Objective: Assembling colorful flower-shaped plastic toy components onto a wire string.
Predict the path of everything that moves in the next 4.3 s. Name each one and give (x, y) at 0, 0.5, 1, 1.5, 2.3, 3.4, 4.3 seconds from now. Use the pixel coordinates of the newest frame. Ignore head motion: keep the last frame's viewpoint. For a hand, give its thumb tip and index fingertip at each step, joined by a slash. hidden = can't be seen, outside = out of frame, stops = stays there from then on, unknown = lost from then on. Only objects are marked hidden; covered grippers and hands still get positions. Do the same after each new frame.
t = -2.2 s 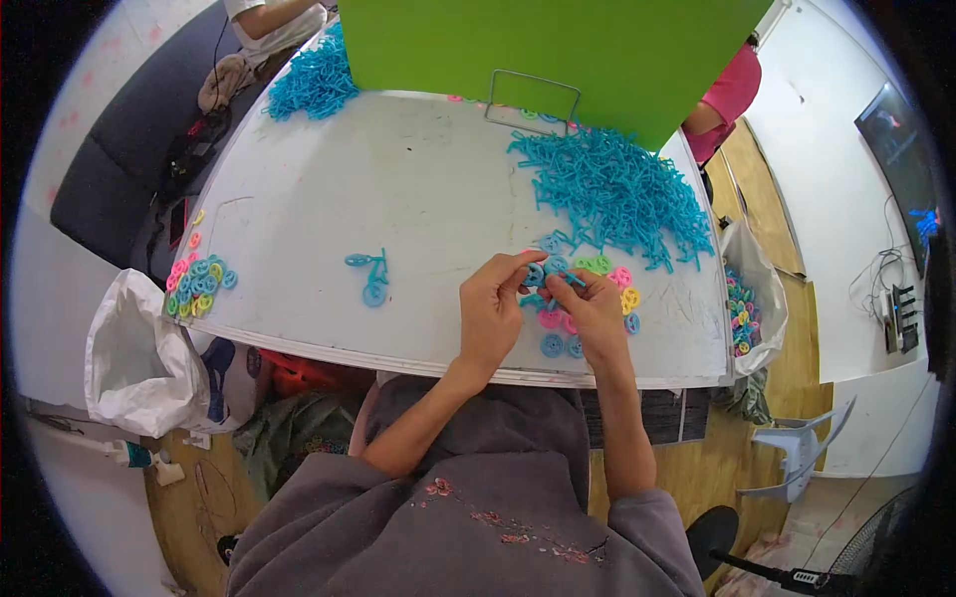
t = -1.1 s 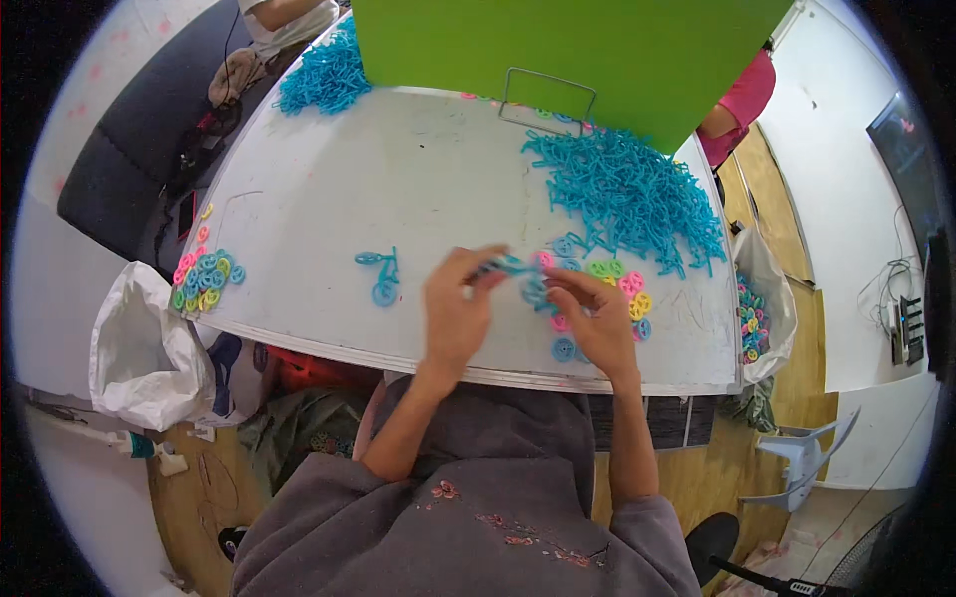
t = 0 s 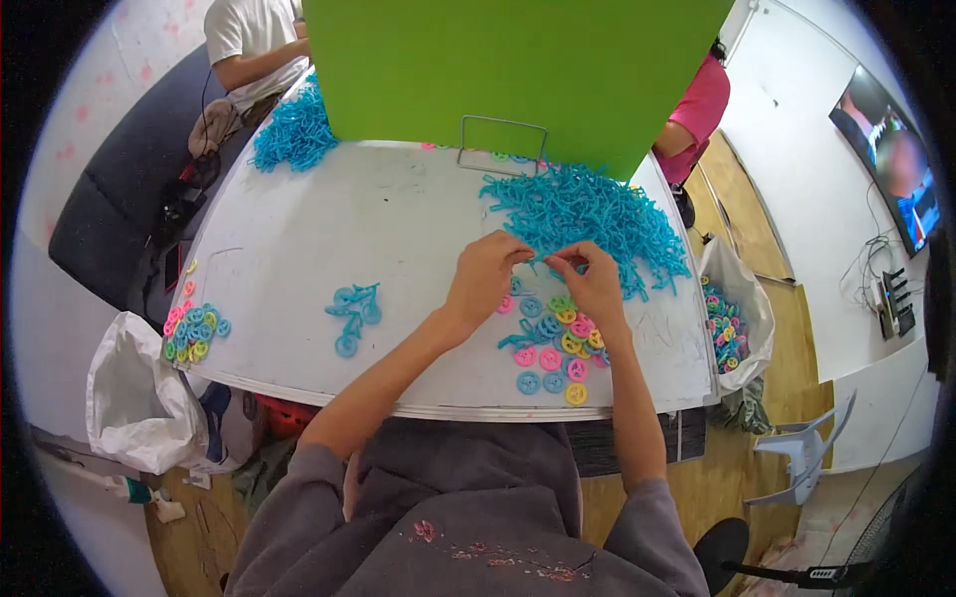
teal plastic bicycle frame: (544, 260) (560, 250) (549, 254) (539, 262) (538, 250) (532, 257) (564, 250)
light blue plastic wheel: (514, 284) (512, 282) (520, 254) (507, 260) (512, 249) (515, 256) (560, 269)
left hand: (521, 262)/(530, 247) (514, 268)/(511, 257) (525, 256)/(521, 252) (517, 263)/(516, 262) (511, 254)/(512, 249) (514, 248)/(516, 246) (528, 271)/(519, 258)
right hand: (552, 264)/(559, 258) (552, 260)/(555, 244) (543, 263)/(539, 253) (530, 269)/(531, 261) (529, 259)/(526, 253) (531, 262)/(532, 260) (553, 256)/(552, 243)

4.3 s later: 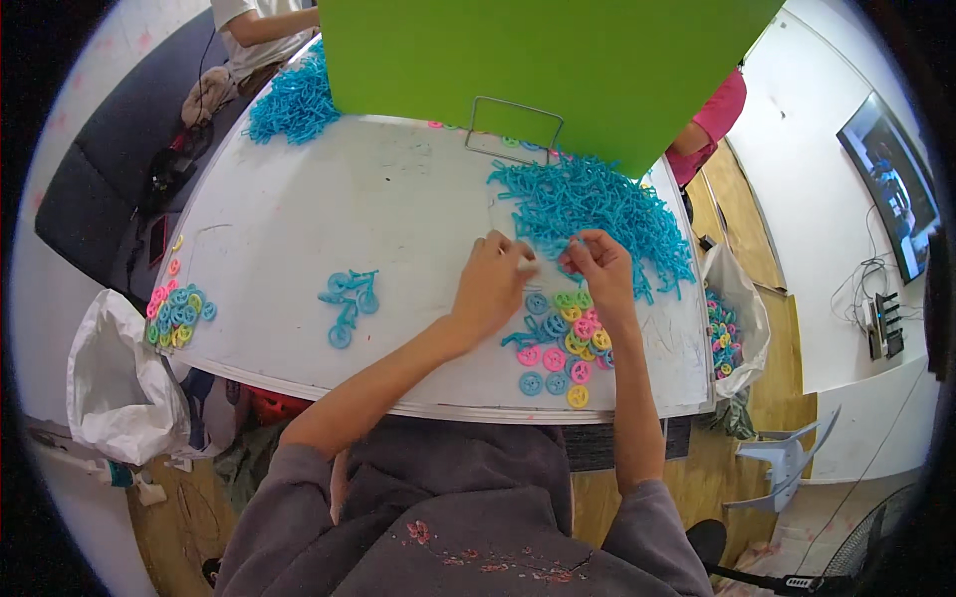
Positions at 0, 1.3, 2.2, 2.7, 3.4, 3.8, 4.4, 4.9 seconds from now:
teal plastic bicycle frame: (574, 246) (545, 262) (541, 267) (552, 246) (541, 243) (540, 246) (352, 306) (350, 314)
light blue plastic wheel: (574, 269) hidden (551, 285) (553, 267) (556, 247) (553, 256) (448, 298) (364, 334)
light blue plastic wheel: (536, 303) (522, 248) (533, 251) (534, 242) (521, 238) (518, 242) (409, 293) (327, 335)
left hand: (533, 266)/(525, 251) (523, 247)/(522, 245) (519, 247)/(540, 239) (515, 246)/(528, 234) (517, 244)/(521, 233) (517, 247)/(516, 237) (340, 275)/(337, 254) (492, 262)/(499, 235)
right hand: (562, 252)/(561, 238) (539, 271)/(544, 262) (551, 252)/(542, 257) (550, 247)/(550, 253) (545, 261)/(547, 253) (551, 264)/(557, 250) (557, 261)/(556, 246) (558, 229)/(559, 214)

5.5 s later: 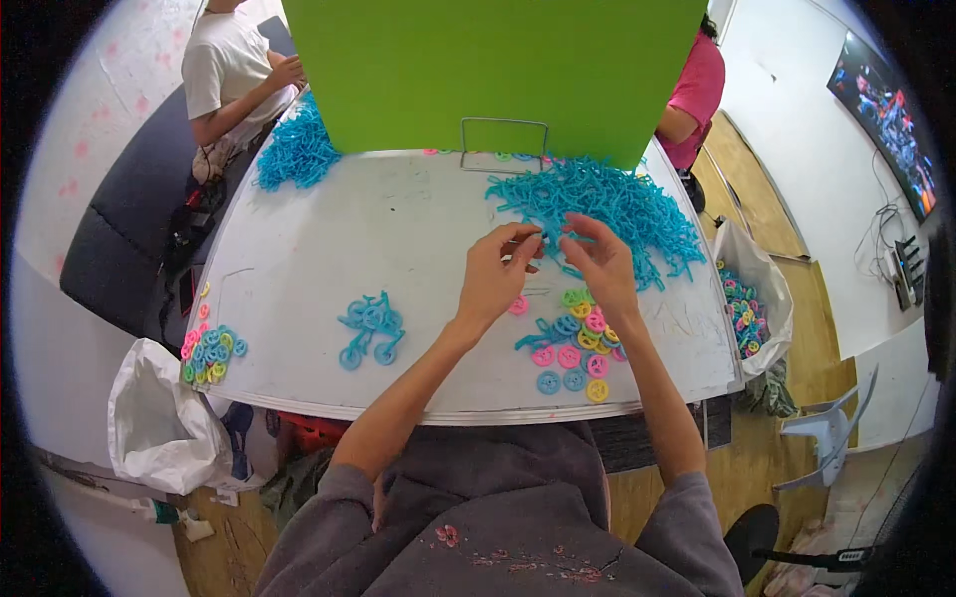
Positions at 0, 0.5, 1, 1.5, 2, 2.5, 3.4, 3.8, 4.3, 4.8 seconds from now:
teal plastic bicycle frame: (553, 239) (573, 244) (562, 256) (554, 266) (560, 256) (562, 262) (567, 254) (562, 246) (594, 238) (594, 252)
pink plastic wheel: (518, 306) (518, 306) (520, 253) (522, 254) (534, 257) (533, 259) (535, 258) (540, 267) (598, 262) (594, 273)
left hand: (535, 239)/(540, 230) (525, 277)/(516, 271) (523, 253)/(524, 250) (527, 253)/(533, 254) (533, 253)/(540, 241) (527, 255)/(533, 248) (537, 255)/(537, 251) (537, 267)/(539, 255) (563, 303)/(569, 282) (579, 315)/(581, 301)
right hand: (565, 241)/(565, 226) (565, 258)/(566, 238) (558, 266)/(558, 255) (552, 274)/(549, 264) (551, 266)/(552, 262) (549, 267)/(547, 259) (553, 257)/(555, 261) (556, 255)/(552, 239) (605, 228)/(587, 221) (583, 242)/(575, 245)

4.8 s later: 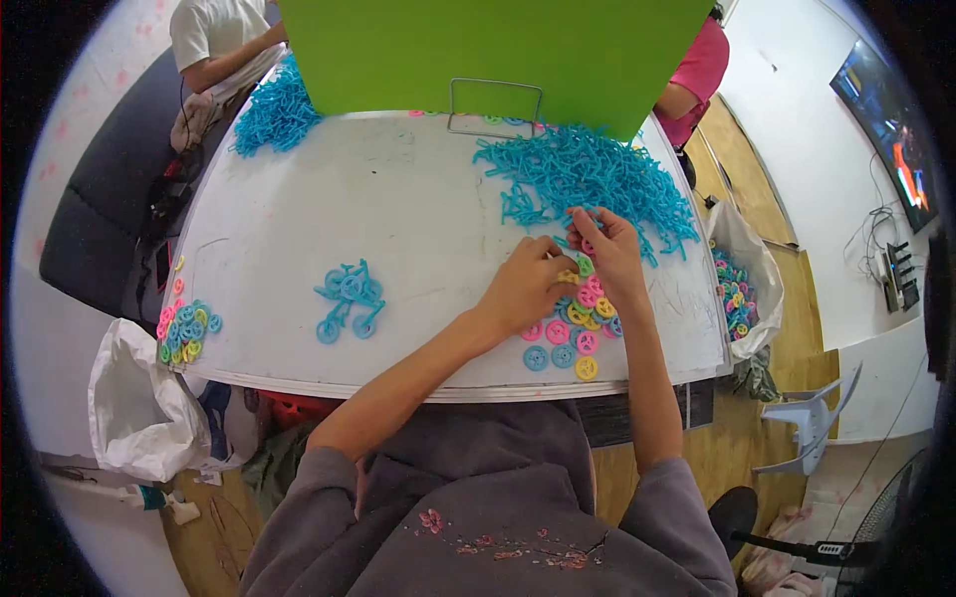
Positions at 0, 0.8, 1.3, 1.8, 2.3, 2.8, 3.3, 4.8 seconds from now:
teal plastic bicycle frame: (589, 224) (575, 248) (557, 262) (535, 259) (521, 265) (516, 271) (519, 267) (369, 281)
pink plastic wheel: (589, 246) hidden hidden hidden (527, 283) (520, 300) (519, 290) (382, 300)
pink plastic wheel: hidden (538, 251) (520, 260) (508, 257) (501, 262) (500, 260) (497, 262) (353, 271)
left hand: (569, 288)/(572, 274) (538, 247)/(544, 242) (519, 254)/(526, 253) (508, 254)/(504, 249) (495, 251)/(506, 240) (492, 250)/(500, 241) (489, 249)/(498, 245) (532, 245)/(523, 200)
right hand: (578, 213)/(568, 215) (560, 251)/(561, 246) (537, 267)/(541, 262) (525, 263)/(538, 241) (526, 267)/(527, 250) (519, 259)/(518, 258) (521, 263)/(527, 254) (553, 198)/(555, 184)

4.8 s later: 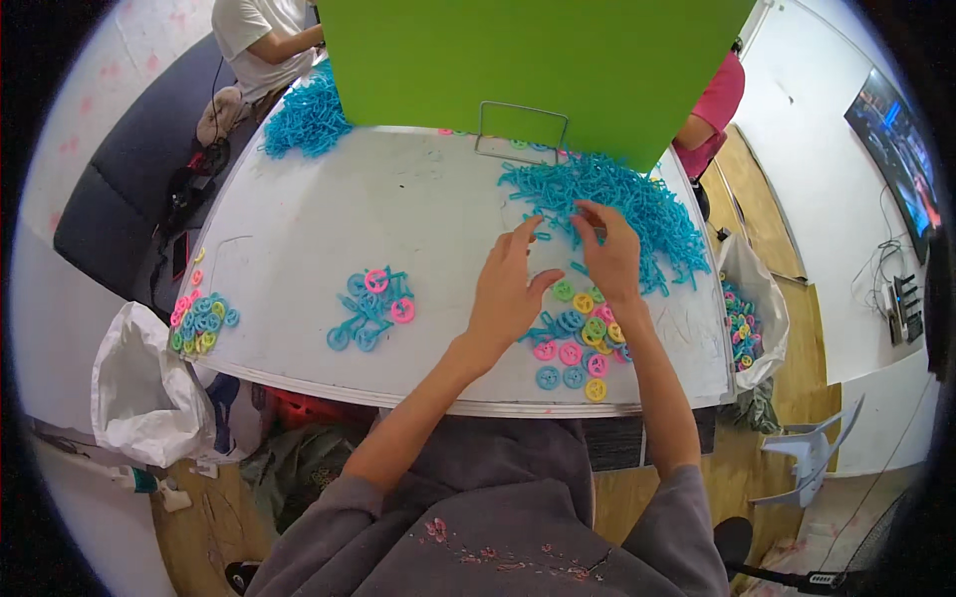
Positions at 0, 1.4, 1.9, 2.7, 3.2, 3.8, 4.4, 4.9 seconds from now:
teal plastic bicycle frame: hidden (540, 239) (563, 238) (567, 233) (560, 239) (560, 240) (554, 247) (548, 250)
teal plastic bicycle frame: hidden (531, 232) (548, 235) (558, 229) (544, 235) (548, 232) (547, 243) (541, 249)
left hand: (551, 268)/(546, 225) (526, 243)/(525, 236) (554, 250)/(548, 220) (551, 252)/(547, 222) (540, 255)/(533, 219) (528, 238)/(532, 217) (535, 236)/(546, 224) (525, 234)/(527, 231)
right hand: (573, 224)/(576, 212) (545, 251)/(545, 231) (563, 247)/(564, 223) (573, 239)/(574, 228) (561, 247)/(563, 225) (566, 247)/(569, 238) (570, 245)/(565, 240) (561, 250)/(556, 242)

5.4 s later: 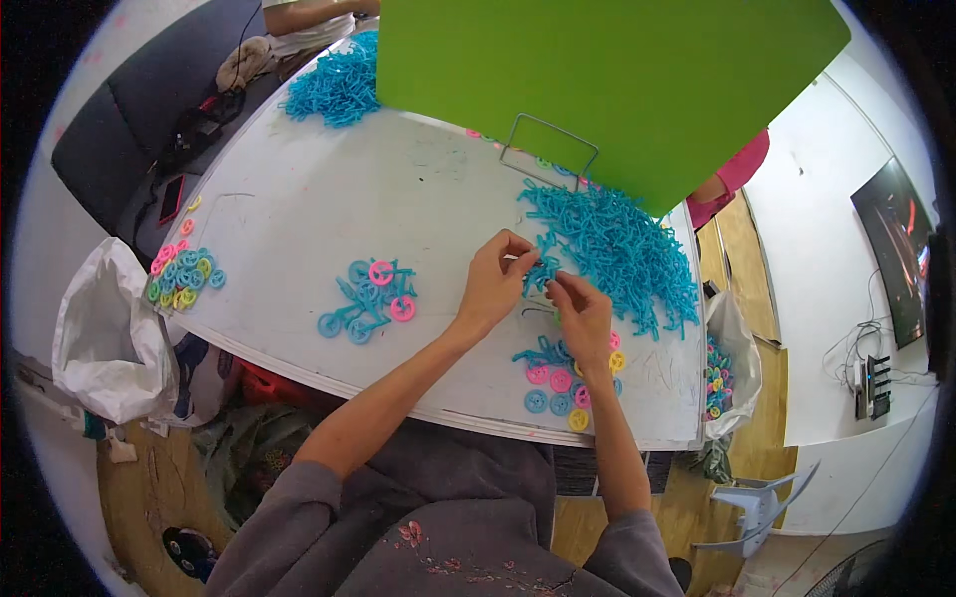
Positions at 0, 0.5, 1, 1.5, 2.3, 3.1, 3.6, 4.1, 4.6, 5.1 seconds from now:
teal plastic bicycle frame: (547, 273) (549, 278) (546, 279) (550, 283) (564, 272) (607, 329) (598, 332) (588, 337) (567, 347) (565, 329)
teal plastic bicycle frame: (536, 272) (541, 271) (540, 272) (543, 277) (549, 253) (503, 274) stops
green plastic wheel: (563, 320) (563, 320) (563, 320) (563, 320) (563, 320) (563, 320) (544, 331) (543, 320) (541, 327) (548, 327)
left hand: (535, 257)/(533, 256) (536, 258)/(526, 260) (535, 257)/(527, 258) (541, 273)/(548, 265) (523, 251)/(535, 231) (559, 315)/(554, 300) (548, 313)/(551, 303) (539, 326)/(540, 310) (543, 325)/(536, 325) (536, 321)/(549, 317)
right hand: (550, 288)/(552, 277) (558, 284)/(560, 270) (545, 291)/(541, 276) (557, 289)/(553, 273) (570, 282)/(567, 273) (608, 330)/(611, 323) (592, 335)/(597, 326) (579, 340)/(583, 330) (568, 353)/(561, 337) (552, 334)/(555, 330)

